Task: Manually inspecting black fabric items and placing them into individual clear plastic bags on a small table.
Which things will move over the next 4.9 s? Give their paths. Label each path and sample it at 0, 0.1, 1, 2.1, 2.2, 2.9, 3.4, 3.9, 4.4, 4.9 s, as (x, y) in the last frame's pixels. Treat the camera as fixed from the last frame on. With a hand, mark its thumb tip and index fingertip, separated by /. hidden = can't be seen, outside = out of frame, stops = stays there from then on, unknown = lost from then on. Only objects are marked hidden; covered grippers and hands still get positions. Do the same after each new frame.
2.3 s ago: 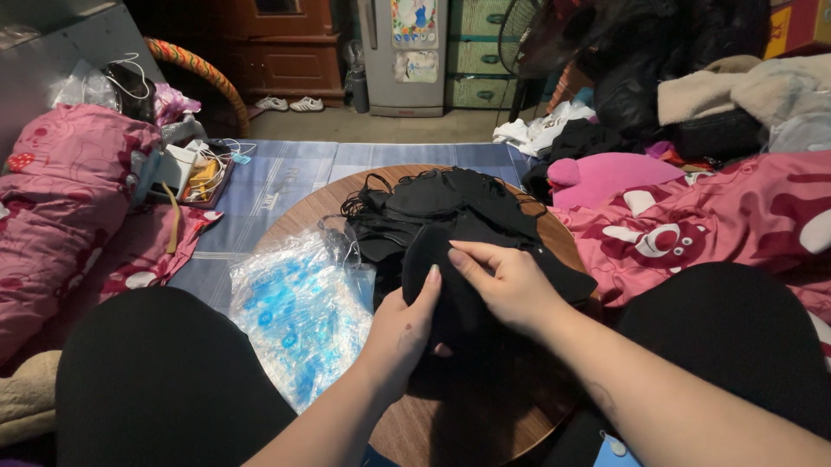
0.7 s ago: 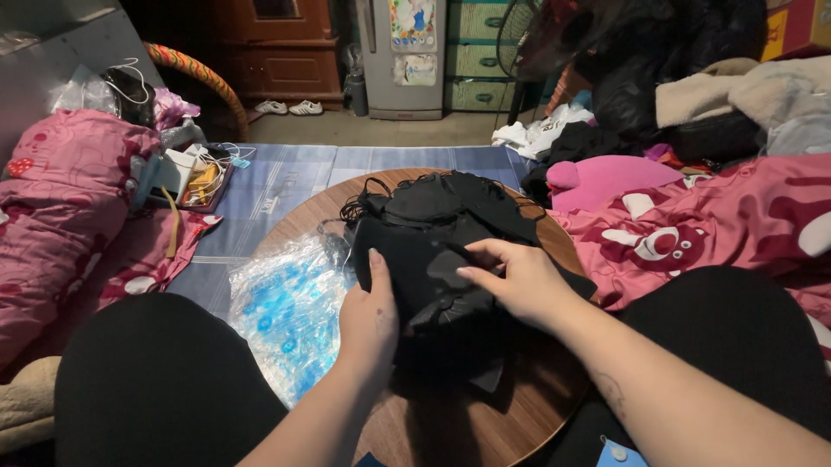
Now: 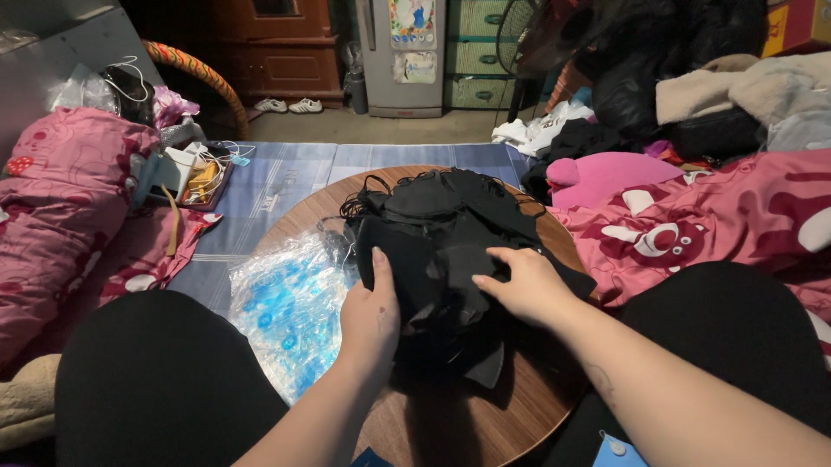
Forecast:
stack of black fabric masks: (393, 275) (395, 275) (396, 276) (401, 272) (402, 271) (409, 277) (417, 278) (443, 287) stops
black fabric mask: (465, 270) (467, 268) (478, 260) (476, 256) (476, 256) (492, 225) (460, 274) (453, 284) hidden hidden
left hand: (372, 246)/(397, 288) (372, 248)/(396, 289) (375, 247)/(399, 288) (383, 247)/(409, 291) (383, 248)/(408, 292) (393, 258)/(422, 291) (392, 253)/(459, 294) (458, 285)/(461, 303) (452, 295)/(461, 308) (435, 305)/(435, 315)
right hand: (479, 280)/(492, 250) (479, 280)/(493, 252) (488, 269)/(512, 235) (489, 271)/(510, 246) (489, 272)/(507, 249) (530, 201)/(531, 193) (476, 242)/(473, 231) (463, 256)/(456, 245) (463, 250)/(458, 229) (438, 287)/(443, 224)

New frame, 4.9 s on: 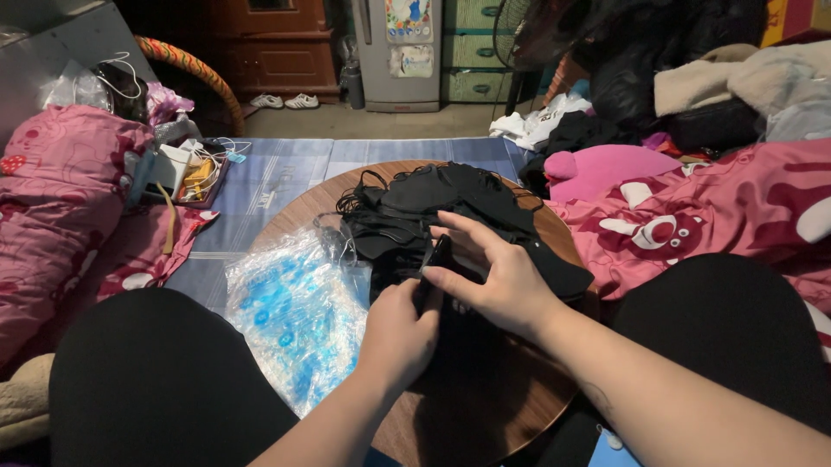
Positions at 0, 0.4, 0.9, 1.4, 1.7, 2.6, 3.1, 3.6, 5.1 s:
stack of black fabric masks: (439, 285) (433, 288) (378, 261) (386, 264) (391, 266) (388, 269) (398, 261) (424, 273) (429, 275)
black fabric mask: hidden hidden (457, 262) (464, 248) (463, 253) (452, 243) (446, 265) (437, 273) hidden
left hand: (432, 301)/(432, 311) (439, 282)/(441, 311) (359, 244)/(381, 285) (367, 246)/(390, 284) (367, 252)/(397, 284) (377, 256)/(420, 280) (416, 262)/(430, 278) (433, 271)/(444, 289) (432, 275)/(443, 305)
right hand: (434, 282)/(438, 219) (431, 273)/(429, 230) (465, 261)/(481, 237) (484, 273)/(512, 229) (485, 275)/(490, 245) (486, 233)/(492, 205) (469, 255)/(457, 234) (459, 257)/(447, 243) (451, 278)/(440, 247)

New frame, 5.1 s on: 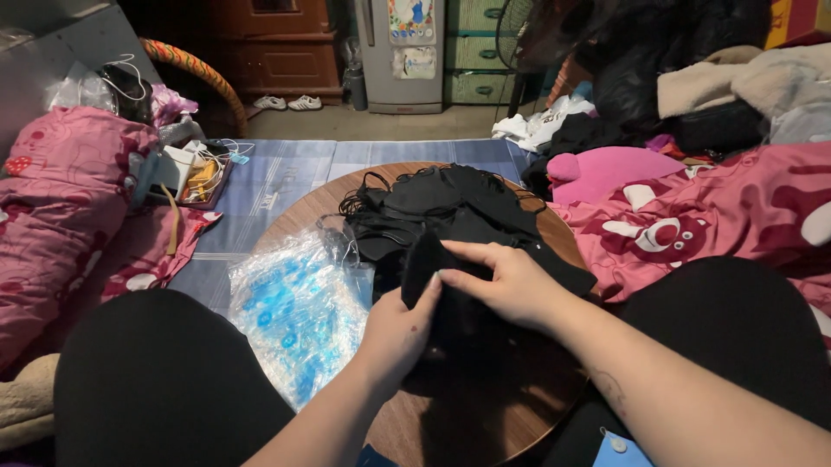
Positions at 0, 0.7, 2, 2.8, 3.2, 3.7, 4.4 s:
stack of black fabric masks: (431, 278) (395, 267) (407, 266) (420, 269) (407, 267) (418, 272) (419, 272)
black fabric mask: hidden (471, 246) (461, 238) (489, 253) (464, 258) (465, 269) (460, 275)
left hand: (434, 278)/(446, 308) (389, 256)/(396, 282) (398, 263)/(407, 287) (422, 273)/(440, 294) (409, 248)/(452, 292) (428, 265)/(457, 304) (395, 252)/(458, 288)
right hand: (453, 281)/(443, 250) (513, 259)/(531, 230) (480, 246)/(489, 250) (500, 229)/(489, 208) (480, 235)/(480, 221) (485, 229)/(480, 217) (480, 237)/(478, 232)

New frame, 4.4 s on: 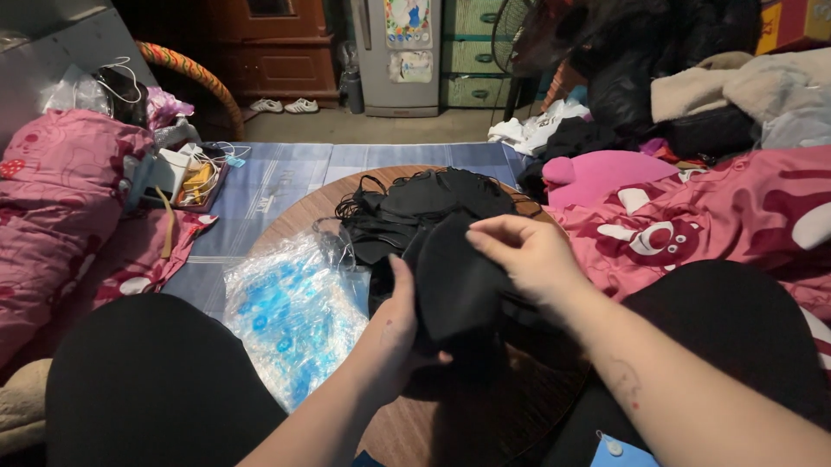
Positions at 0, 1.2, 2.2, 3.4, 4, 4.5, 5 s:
stack of black fabric masks: (415, 275) (444, 292) (390, 271) (393, 271) (396, 275) (410, 279) (406, 276)
black fabric mask: hidden hidden (455, 249) (460, 245) (478, 223) (515, 207) (447, 278)
left hand: (392, 254)/(454, 291) (453, 302)/(454, 324) (368, 246)/(393, 287) (370, 259)/(397, 287) (378, 251)/(397, 294) (391, 258)/(416, 290) (419, 263)/(445, 296)
right hand: (477, 240)/(475, 235) (440, 269)/(431, 239) (467, 256)/(470, 233) (483, 266)/(472, 251) (519, 222)/(521, 196) (534, 184)/(526, 185) (464, 259)/(458, 235)

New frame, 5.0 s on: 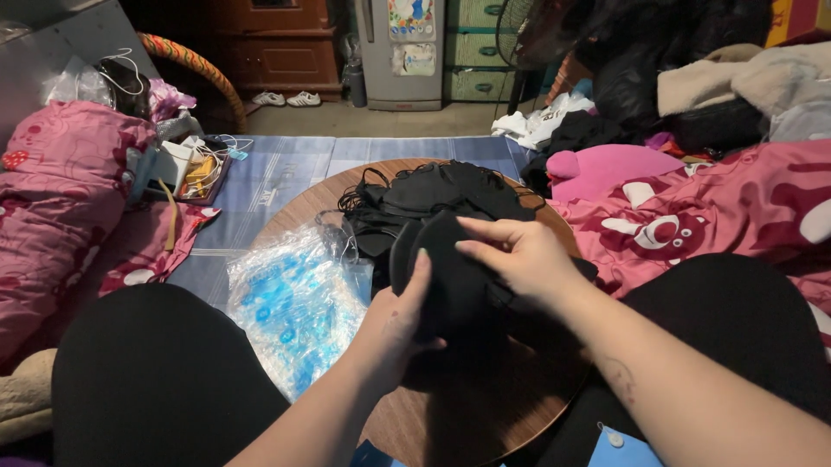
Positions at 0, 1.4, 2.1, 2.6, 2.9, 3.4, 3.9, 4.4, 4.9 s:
stack of black fabric masks: (409, 267) (440, 289) (402, 264) (409, 267) (414, 269) (415, 267) (416, 269) (410, 267) (442, 282)
black fabric mask: (466, 237) (466, 237) (466, 237) (470, 236) (471, 230) (479, 193) (507, 206) (451, 273) (453, 282)
left hand: (422, 254)/(448, 288) (449, 283)/(455, 322) (394, 247)/(402, 280) (401, 256)/(412, 284) (409, 252)/(411, 286) (411, 251)/(411, 285) (412, 253)/(412, 287) (393, 243)/(445, 295) (440, 261)/(462, 298)
right hand: (467, 250)/(462, 226) (447, 268)/(429, 232) (520, 202)/(511, 217) (515, 219)/(501, 235) (496, 227)/(506, 214) (488, 218)/(496, 197) (529, 174)/(529, 181) (467, 250)/(459, 236) (458, 253)/(451, 236)

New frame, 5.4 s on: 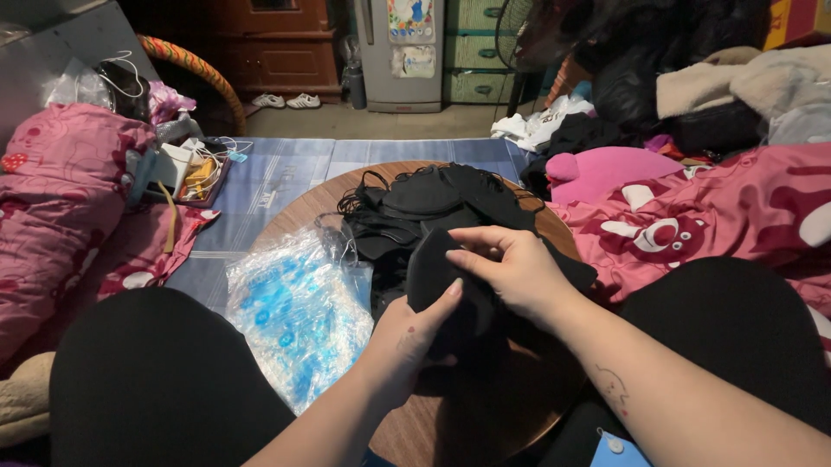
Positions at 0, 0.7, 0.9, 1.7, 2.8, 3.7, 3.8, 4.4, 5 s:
stack of black fabric masks: (444, 285) (446, 286) (442, 285) (418, 268) (361, 250) (387, 258) (395, 263) (419, 276) (441, 283)
black fabric mask: hidden hidden hidden hidden (422, 301) (473, 256) (462, 261) (452, 284) (449, 283)
pile of black fabric pieces: (450, 340) (450, 340) (450, 340) (450, 340) (426, 335) (439, 346) (439, 346) hidden hidden
left hand: (454, 285)/(459, 303) (452, 286)/(461, 303) (452, 294)/(456, 316) (421, 249)/(427, 291) (351, 219)/(359, 264) (381, 226)/(392, 260) (391, 234)/(399, 264) (384, 246)/(453, 274) (451, 280)/(457, 299)
right hand: (456, 260)/(451, 242) (455, 251)/(450, 226) (443, 263)/(436, 214) (455, 277)/(450, 230) (440, 338)/(430, 312) (496, 217)/(493, 199) (485, 233)/(484, 203) (459, 252)/(456, 238) (456, 256)/(455, 243)

